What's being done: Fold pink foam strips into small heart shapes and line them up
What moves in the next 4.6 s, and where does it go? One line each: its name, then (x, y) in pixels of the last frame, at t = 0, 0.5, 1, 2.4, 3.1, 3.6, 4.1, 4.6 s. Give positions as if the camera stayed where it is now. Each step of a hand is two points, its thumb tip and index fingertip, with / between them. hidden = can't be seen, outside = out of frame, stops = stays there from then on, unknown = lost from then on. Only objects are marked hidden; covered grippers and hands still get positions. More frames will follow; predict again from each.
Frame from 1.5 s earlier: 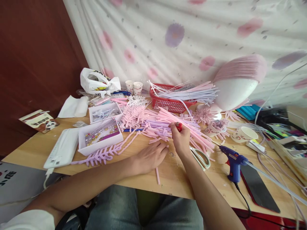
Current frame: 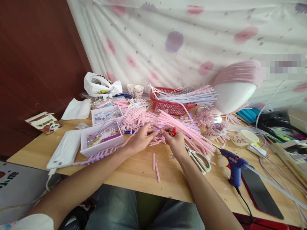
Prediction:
red lighter: (173, 132) (167, 134) (167, 135) (177, 130) (178, 131) (167, 134) (175, 131) (167, 135)
right hand: (162, 130)/(161, 132) (168, 126)/(164, 136) (166, 128)/(164, 138) (169, 126)/(166, 129) (170, 125)/(167, 131) (156, 133)/(158, 135) (163, 128)/(163, 133) (167, 129)/(164, 137)

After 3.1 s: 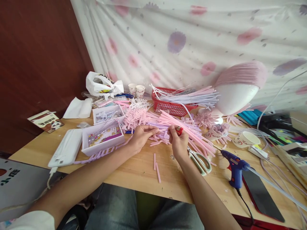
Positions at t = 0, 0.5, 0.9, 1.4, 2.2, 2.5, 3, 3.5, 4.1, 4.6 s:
red lighter: (179, 132) (168, 135) (176, 132) (168, 136) (168, 136) (168, 136) (170, 135) (178, 132) (175, 133) (175, 130)
short pink strip: (163, 129) (157, 129) (161, 130) (160, 127) (160, 128) (160, 128) (160, 129) (162, 128) (161, 129) (157, 124)
left hand: (161, 130)/(159, 131) (159, 129)/(158, 130) (161, 133)/(161, 131) (159, 129)/(158, 128) (159, 130)/(157, 129) (159, 130)/(158, 129) (160, 131)/(158, 129) (160, 131)/(158, 129) (160, 131)/(158, 130) (154, 124)/(155, 121)
right hand: (171, 125)/(168, 132) (157, 133)/(158, 135) (164, 129)/(164, 134) (168, 130)/(165, 137) (167, 132)/(164, 139) (167, 131)/(164, 139) (169, 128)/(165, 135) (170, 127)/(166, 132) (167, 127)/(166, 135) (166, 128)/(168, 136)

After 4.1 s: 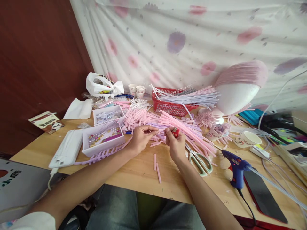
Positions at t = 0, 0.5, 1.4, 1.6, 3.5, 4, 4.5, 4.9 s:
red lighter: (176, 133) (176, 130) (169, 139) (186, 128) hidden (166, 134) stops
short pink strip: (162, 130) (158, 124) (154, 136) (157, 146) stops
short pink strip: (155, 162) (155, 162) (155, 162) (155, 162) (162, 129) (159, 128) (161, 130) (161, 130)
left hand: (160, 131)/(159, 130) (154, 124)/(156, 121) (152, 132)/(152, 136) (158, 152)/(148, 157) (163, 132)/(158, 130) (162, 132)/(159, 129) (163, 134)/(161, 134) (163, 133)/(161, 134)
right hand: (167, 128)/(167, 135) (166, 129)/(169, 137) (161, 141)/(164, 146) (175, 127)/(176, 135) unknown

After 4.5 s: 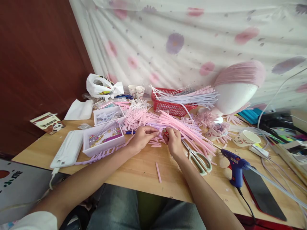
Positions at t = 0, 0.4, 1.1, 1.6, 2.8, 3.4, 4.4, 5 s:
red lighter: (166, 134) (166, 133) (166, 134) (172, 131) hidden (167, 135) (178, 129) (177, 131)
right hand: (166, 129)/(167, 137) (166, 127)/(165, 137) (166, 129)/(165, 138) (165, 128)/(163, 130) unknown

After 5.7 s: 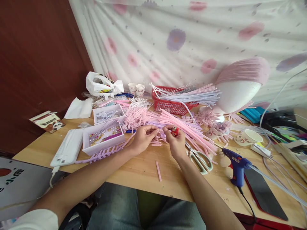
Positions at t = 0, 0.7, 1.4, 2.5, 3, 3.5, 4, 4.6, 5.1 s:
red lighter: (175, 132) (175, 131) (170, 133) (167, 134) (167, 135) (176, 131) (175, 131) (176, 130) (184, 129)
short pink strip: (161, 129) (161, 131) (157, 127) (160, 128) (161, 128) (162, 128) (160, 129) (161, 129) (160, 139)
left hand: (162, 131)/(160, 133) (161, 133)/(159, 135) (159, 127)/(157, 129) (161, 129)/(159, 128) (162, 130)/(159, 129) (161, 130)/(159, 129) (157, 128)/(158, 130) (161, 130)/(158, 129) (161, 140)/(163, 140)
right hand: (165, 128)/(165, 130) (165, 127)/(165, 129) (157, 132)/(160, 133) (166, 129)/(167, 138) (166, 129)/(168, 138) (165, 127)/(165, 128) (166, 127)/(165, 130) (166, 126)/(165, 131) (176, 123)/(177, 130)

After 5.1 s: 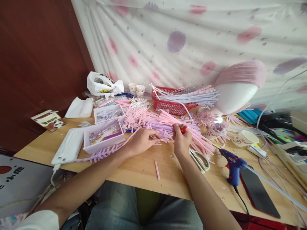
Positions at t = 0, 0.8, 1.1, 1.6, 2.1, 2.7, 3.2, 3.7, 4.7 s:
red lighter: (183, 129) (180, 129) (179, 124) (173, 128) (174, 129) (170, 132) (171, 132) (174, 131) (179, 129)
short pink strip: (159, 139) (154, 148) stops
short pink strip: (157, 170) (159, 170) (164, 123) (160, 127) (160, 121) (162, 125) stops
left hand: (160, 140)/(162, 140) (160, 164)/(158, 169) (159, 126)/(160, 127) (160, 128)/(161, 128) (158, 123)/(158, 122) (161, 126)/(159, 124) (161, 126)/(160, 125) (161, 126)/(159, 126) (162, 128)/(159, 127)
right hand: (176, 123)/(176, 131) (173, 125)/(173, 133) (170, 120)/(167, 125) (162, 126)/(162, 129) (174, 122)/(168, 128) (170, 127)/(167, 134) (171, 127)/(167, 133) unknown

